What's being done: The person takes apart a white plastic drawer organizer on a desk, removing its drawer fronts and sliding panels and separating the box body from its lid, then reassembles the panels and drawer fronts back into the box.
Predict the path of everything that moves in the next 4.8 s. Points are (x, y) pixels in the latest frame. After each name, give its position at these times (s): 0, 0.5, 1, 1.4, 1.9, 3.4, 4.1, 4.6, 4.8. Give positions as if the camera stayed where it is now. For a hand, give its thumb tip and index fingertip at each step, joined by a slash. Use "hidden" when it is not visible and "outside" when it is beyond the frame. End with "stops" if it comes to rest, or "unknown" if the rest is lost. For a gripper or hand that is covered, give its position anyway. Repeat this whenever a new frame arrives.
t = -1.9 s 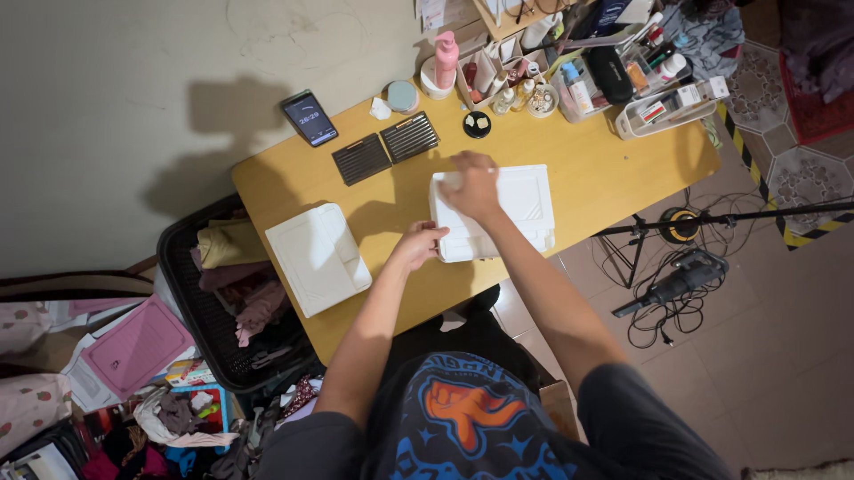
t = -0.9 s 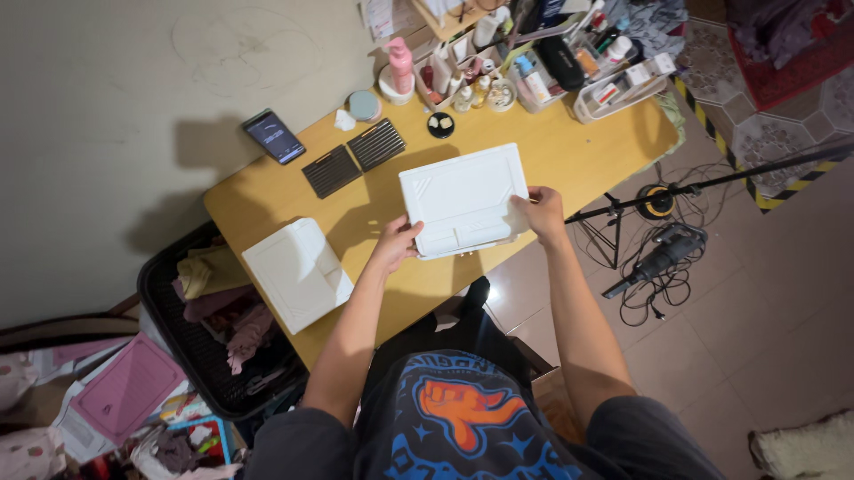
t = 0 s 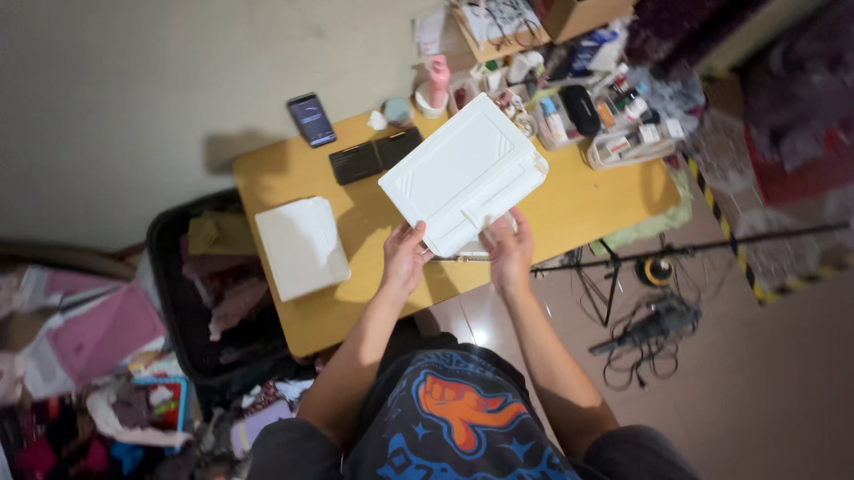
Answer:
white plastic lid: (463, 175) (411, 224) (357, 296) (315, 291) (292, 272) (291, 258) stops
white organizer box with ribbed doors: (471, 253) (471, 253) (471, 253) (471, 253) (471, 253) (471, 253) (471, 253) (471, 253) (457, 238)
left hand: (420, 224)/(422, 215) (404, 292)/(398, 279) (318, 334)/(321, 314) (296, 321)/(284, 307) (280, 299)/(276, 293) (262, 285)/(224, 283) (400, 267)/(389, 243) (404, 258)/(393, 247) (408, 256)/(396, 245)
right hand: (501, 222)/(512, 205) (448, 268)/(466, 227) (402, 316)/(403, 271) (355, 304)/(354, 268) (326, 282)/(328, 256) (350, 270)/(368, 242) (471, 284)/(493, 270) (490, 288)/(509, 266) (487, 289)/(497, 262)

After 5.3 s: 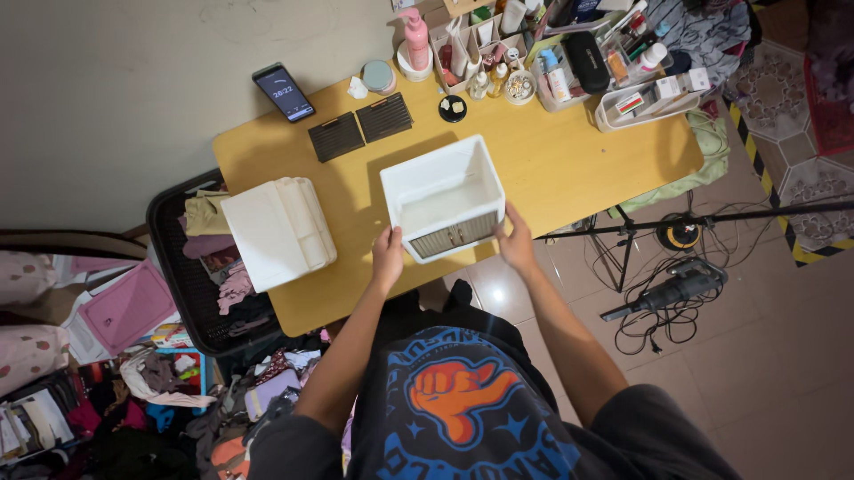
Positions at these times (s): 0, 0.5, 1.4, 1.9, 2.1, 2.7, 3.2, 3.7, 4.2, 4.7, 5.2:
white organizer box with ribbed doors: (444, 199) (448, 206) (448, 202) (456, 207) (456, 205) (460, 209) (458, 211) (463, 213) stops
left hand: (398, 229)/(405, 227) (398, 240)/(417, 240) (398, 211)/(402, 208) (423, 223)/(427, 217) (422, 219)/(425, 217) (419, 189)/(427, 194) (426, 175)/(439, 178) (434, 182)/(441, 186) (428, 180)/(439, 183) (435, 180)/(436, 185) (434, 181)/(434, 188)
right hand: (495, 226)/(501, 201) (474, 174)/(467, 152) (488, 200)/(504, 177) (491, 212)/(498, 196) (489, 208)/(499, 189) (463, 210)/(461, 201) (463, 201)/(463, 196) (478, 204)/(474, 189) (490, 188)/(481, 176) stops

